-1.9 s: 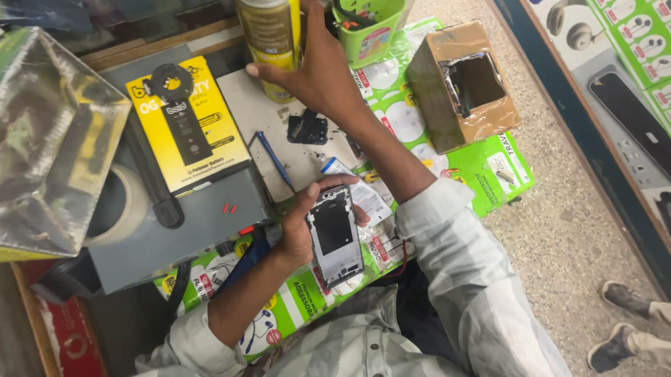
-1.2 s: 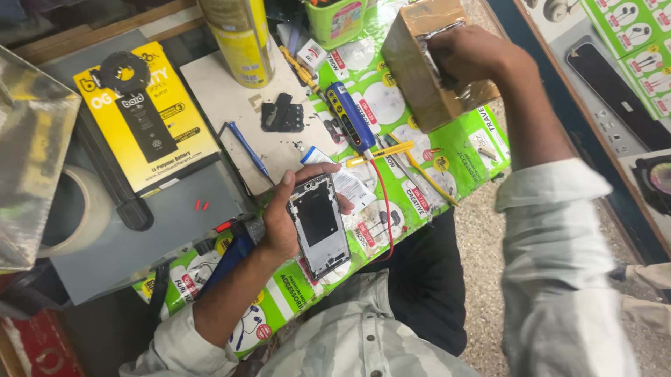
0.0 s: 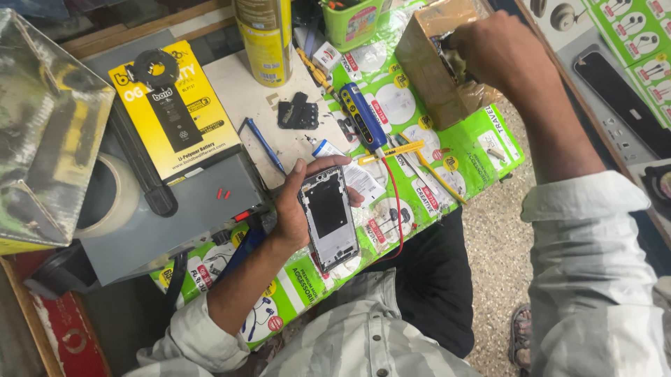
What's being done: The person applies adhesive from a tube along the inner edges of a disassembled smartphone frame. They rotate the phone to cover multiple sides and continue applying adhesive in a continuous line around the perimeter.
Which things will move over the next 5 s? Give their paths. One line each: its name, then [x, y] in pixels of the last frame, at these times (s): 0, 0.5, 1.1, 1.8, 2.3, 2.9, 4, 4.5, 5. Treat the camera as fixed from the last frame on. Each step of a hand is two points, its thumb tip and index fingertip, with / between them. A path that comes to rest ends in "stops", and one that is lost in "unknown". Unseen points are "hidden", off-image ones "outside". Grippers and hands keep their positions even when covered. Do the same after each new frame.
disassembled smartphone frame: [329, 218] [329, 219] [328, 219] [333, 220] [335, 233] [337, 230] [335, 224] [326, 215] [325, 209]
white and blue adhesive tube: [354, 178] [354, 178] [354, 178] [354, 178] [354, 178] [360, 181] [404, 208] [376, 230] [374, 230]
small white tape roll: hidden hidden [453, 51] [436, 100] [415, 118] stops
left hand: [296, 160]/[348, 162] [300, 162]/[349, 163] [300, 161]/[348, 161] [303, 163]/[350, 164] [287, 166]/[352, 172] [289, 173]/[350, 173] stops
right hand: [469, 50]/[459, 51] [448, 65]/[440, 61] [457, 68]/[458, 48] [415, 127]/[434, 116] [412, 190]/[408, 170] [368, 196]/[362, 172] [434, 198]/[413, 188] [383, 235]/[373, 208] [380, 235]/[371, 212]

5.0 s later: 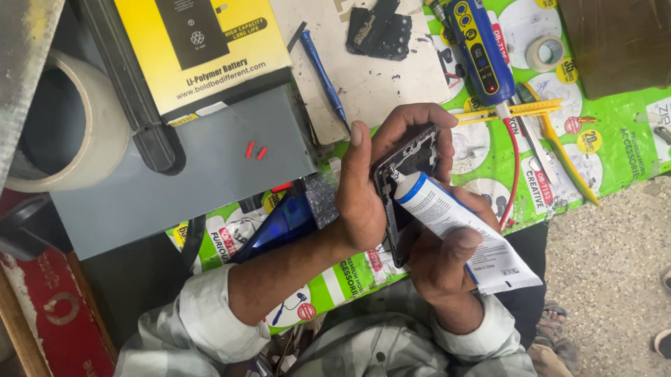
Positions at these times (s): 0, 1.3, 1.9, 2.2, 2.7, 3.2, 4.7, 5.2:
disassembled smartphone frame: [404, 194] [406, 181] [407, 184] [390, 209] stops
white and blue adhesive tube: [463, 230] [449, 239] [452, 242] [547, 214] [503, 198] [491, 194] [482, 201] [475, 202]
left hand: [348, 121]/[445, 135] [352, 123]/[446, 135] [350, 121]/[447, 137] [379, 97]/[453, 149] [401, 92]/[447, 166] [405, 96]/[440, 167] [396, 96]/[434, 168] [388, 99]/[432, 168]
right hand: [475, 241]/[456, 197] [461, 247]/[450, 202] [475, 252]/[459, 213] [566, 239]/[558, 196] [485, 196]/[500, 171] [467, 188]/[485, 168] [466, 193]/[461, 181] [457, 197]/[451, 178]

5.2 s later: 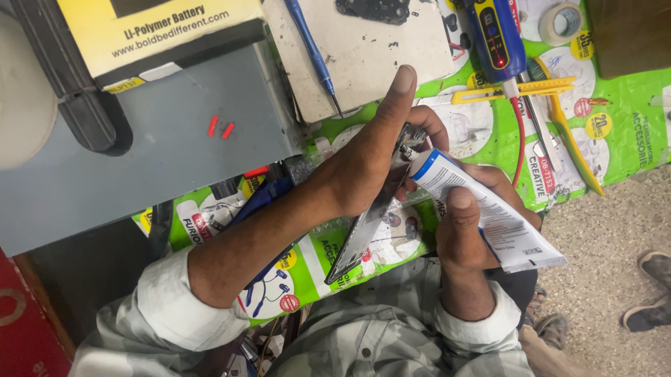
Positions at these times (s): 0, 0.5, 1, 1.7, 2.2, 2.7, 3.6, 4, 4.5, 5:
disassembled smartphone frame: [377, 204] [377, 202] [377, 198] [373, 196] [371, 194] [367, 193] [363, 191] stops
white and blue adhesive tube: [485, 209] [485, 212] [480, 216] [472, 220] [467, 227] [461, 232] [455, 235] [461, 233] [455, 237] [451, 242]
left hand: [392, 72]/[434, 159] [383, 63]/[451, 148] [379, 64]/[461, 124] [370, 60]/[452, 125] [365, 67]/[451, 123] [355, 65]/[447, 125] [352, 64]/[443, 127] [354, 70]/[445, 120] [357, 61]/[444, 128] [353, 84]/[444, 118]
right hand: [460, 197]/[454, 171] [461, 198]/[453, 177] [455, 198]/[446, 177] [445, 200]/[438, 183] [443, 206]/[434, 191] [432, 204]/[430, 190] [428, 206]/[433, 190] [434, 207]/[434, 192] [430, 207]/[426, 193] [424, 212]/[423, 203]

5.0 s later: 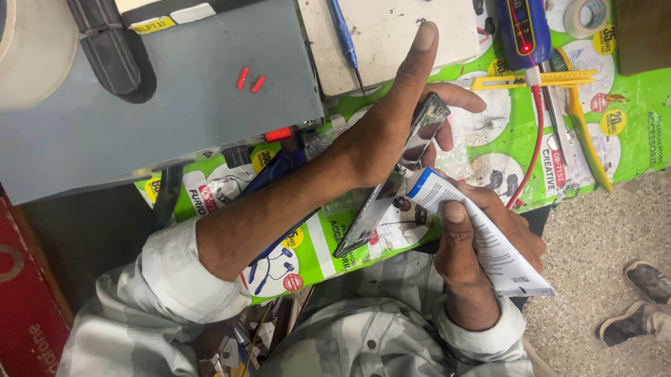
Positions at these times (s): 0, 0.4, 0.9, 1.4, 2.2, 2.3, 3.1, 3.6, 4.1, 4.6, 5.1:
disassembled smartphone frame: [393, 176] [395, 173] [393, 173] [390, 172] [391, 171] [391, 172] [388, 170] [384, 170] stops
white and blue adhesive tube: [479, 231] [478, 234] [469, 239] [463, 245] [457, 254] [455, 254] [444, 267] [435, 274] [436, 272] [431, 274] [504, 250]
left hand: [408, 54]/[482, 105] [405, 31]/[480, 116] [405, 29]/[478, 114] [403, 28]/[478, 114] [409, 26]/[477, 118] [410, 26]/[477, 118] [398, 28]/[473, 115] [394, 31]/[471, 114] [393, 29]/[469, 116] [389, 36]/[466, 111] [389, 34]/[462, 113]
right hand: [456, 198]/[450, 191] [454, 198]/[449, 189] [445, 200]/[450, 192] [439, 208]/[441, 196] [432, 213]/[435, 201] [432, 214]/[436, 204] [423, 226]/[427, 220] [412, 237]/[421, 228] [415, 236]/[417, 229] [407, 234]/[411, 225] [517, 253]/[497, 206]

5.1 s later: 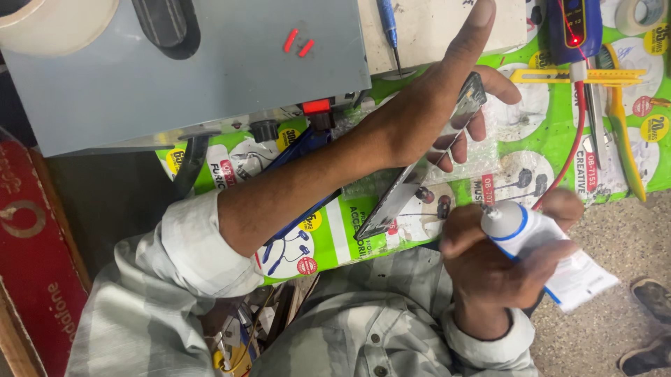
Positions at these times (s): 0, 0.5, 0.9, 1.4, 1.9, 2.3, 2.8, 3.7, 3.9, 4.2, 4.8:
disassembled smartphone frame: [423, 159] [421, 162] [432, 159] [467, 161] [611, 101] [580, 115] [568, 123] [567, 110] [569, 109] [567, 113] [563, 111]
white and blue adhesive tube: [545, 253] [445, 277] [590, 245] [555, 220] [632, 225] [615, 239] [568, 255] [557, 246] [558, 245] [561, 240] [556, 238]
left hand: [468, 8]/[511, 107] [468, 10]/[508, 109] outside/[521, 112] outside/[557, 53] [462, 50]/[588, 94] [447, 25]/[592, 68] [458, 34]/[605, 53] [534, 56]/[606, 67] [541, 72]/[599, 71] [529, 58]/[592, 81] [525, 47]/[587, 76]
right hand: [562, 258]/[540, 207] [426, 284]/[433, 228] [585, 231]/[621, 209] [477, 194]/[574, 153] [574, 168]/[670, 179] [605, 166]/outside [556, 162]/[621, 210] [519, 222]/[545, 182] [519, 222]/[538, 187] [529, 209]/[538, 171] [519, 196]/[522, 169]

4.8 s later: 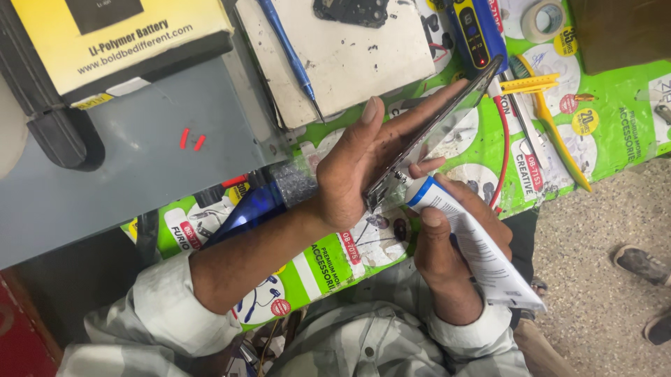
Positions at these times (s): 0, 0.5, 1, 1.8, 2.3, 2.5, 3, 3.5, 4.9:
disassembled smartphone frame: [433, 136] [429, 137] [429, 137] [425, 139] [425, 140] [427, 141] [425, 142] [424, 140] [428, 167]
white and blue adhesive tube: [474, 243] [468, 250] [462, 253] [456, 258] [458, 260] [457, 263] [453, 266] [451, 265] [485, 223]
left hand: [367, 100]/[457, 96] [364, 98]/[455, 95] [364, 104]/[455, 95] [368, 114]/[450, 96] [382, 126]/[445, 97] [379, 127]/[444, 97] [378, 122]/[445, 96] [375, 114]/[447, 97] [361, 78]/[459, 127]
right hand: [428, 213]/[439, 181] [428, 212]/[436, 185] [423, 215]/[435, 188] [415, 217]/[424, 191] [414, 215]/[426, 186] [414, 221]/[427, 191] [410, 222]/[425, 195] [409, 219]/[420, 195] [433, 204]/[453, 171]

